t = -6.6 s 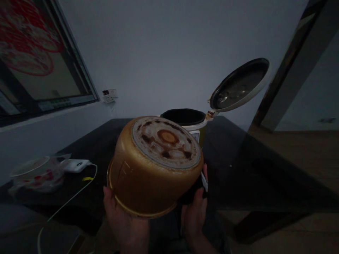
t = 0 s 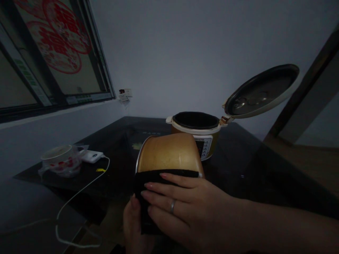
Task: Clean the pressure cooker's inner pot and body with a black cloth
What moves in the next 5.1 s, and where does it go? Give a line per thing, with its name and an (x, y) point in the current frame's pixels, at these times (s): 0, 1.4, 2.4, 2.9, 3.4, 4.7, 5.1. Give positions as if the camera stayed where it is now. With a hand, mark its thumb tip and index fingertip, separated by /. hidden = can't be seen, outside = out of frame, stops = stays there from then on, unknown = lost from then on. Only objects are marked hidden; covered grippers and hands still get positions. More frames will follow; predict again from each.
gold inner pot: (168, 169) (176, 187) (173, 188) (172, 188) (173, 191) (167, 191) (159, 179)
black cloth: (162, 194) (213, 143) (185, 202) (212, 176) (225, 175) (219, 165) (196, 192)
left hand: (134, 196)/(143, 191) (128, 177)/(143, 176) unknown
right hand: (163, 229)/(150, 212) (212, 145)/(207, 152) (178, 231)/(164, 212) (207, 200)/(203, 162) (221, 188)/(225, 162) (211, 177)/(216, 151) (189, 224)/(192, 185)

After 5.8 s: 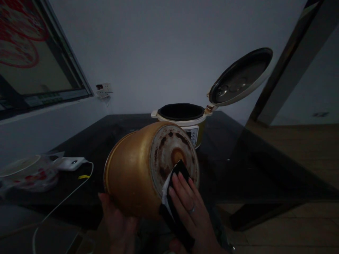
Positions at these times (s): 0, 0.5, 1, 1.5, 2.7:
gold inner pot: (151, 171) (150, 178) (158, 186) (159, 175) (235, 164)
black cloth: (176, 201) (191, 200) (211, 158) (178, 196) (276, 222)
left hand: (99, 193)/(110, 175) (90, 201)/(107, 182) (96, 198)/(114, 183) (117, 191)/(135, 179) (200, 161)/(202, 165)
right hand: (163, 252)/(168, 195) (184, 241)/(183, 197) (209, 161)/(209, 141) (176, 247)/(154, 212) (270, 220)/(257, 197)

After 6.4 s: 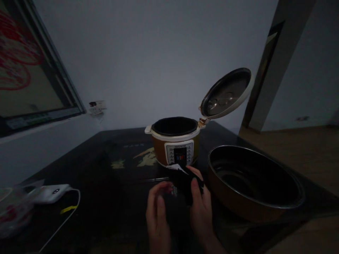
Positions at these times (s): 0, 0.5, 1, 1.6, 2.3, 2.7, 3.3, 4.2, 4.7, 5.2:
black cloth: (184, 180) (162, 169) (166, 158) (170, 149) (192, 145) (185, 144) (183, 172) (182, 149) (177, 170) (175, 159)
left hand: (158, 192)/(164, 185) (163, 175)/(163, 169) unknown
right hand: (194, 176)/(184, 168) (167, 191)/(160, 170) (187, 173)/(175, 171) (198, 170)/(186, 176) (199, 171)/(188, 177) (199, 172)/(187, 177) (197, 180)/(186, 187) (193, 174)/(191, 168) (198, 170)/(194, 166) (198, 170)/(192, 166)

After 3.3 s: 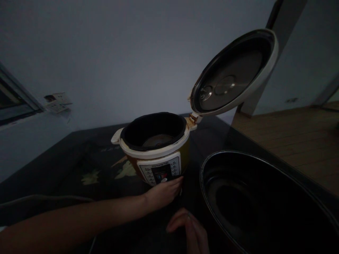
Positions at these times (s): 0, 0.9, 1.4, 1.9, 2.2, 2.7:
black cloth: (171, 186) (163, 167) (161, 189) (156, 177) (156, 165) (156, 189)
left hand: (173, 192)/(180, 189) (168, 175)/(183, 164) (163, 199)/(177, 192) (153, 187)/(167, 185) (156, 176)/(168, 168) (156, 194)/(169, 192)
right hand: (185, 220)/(168, 233) (179, 204)/(178, 188) (186, 196)/(182, 182) (186, 197)/(180, 185) stops

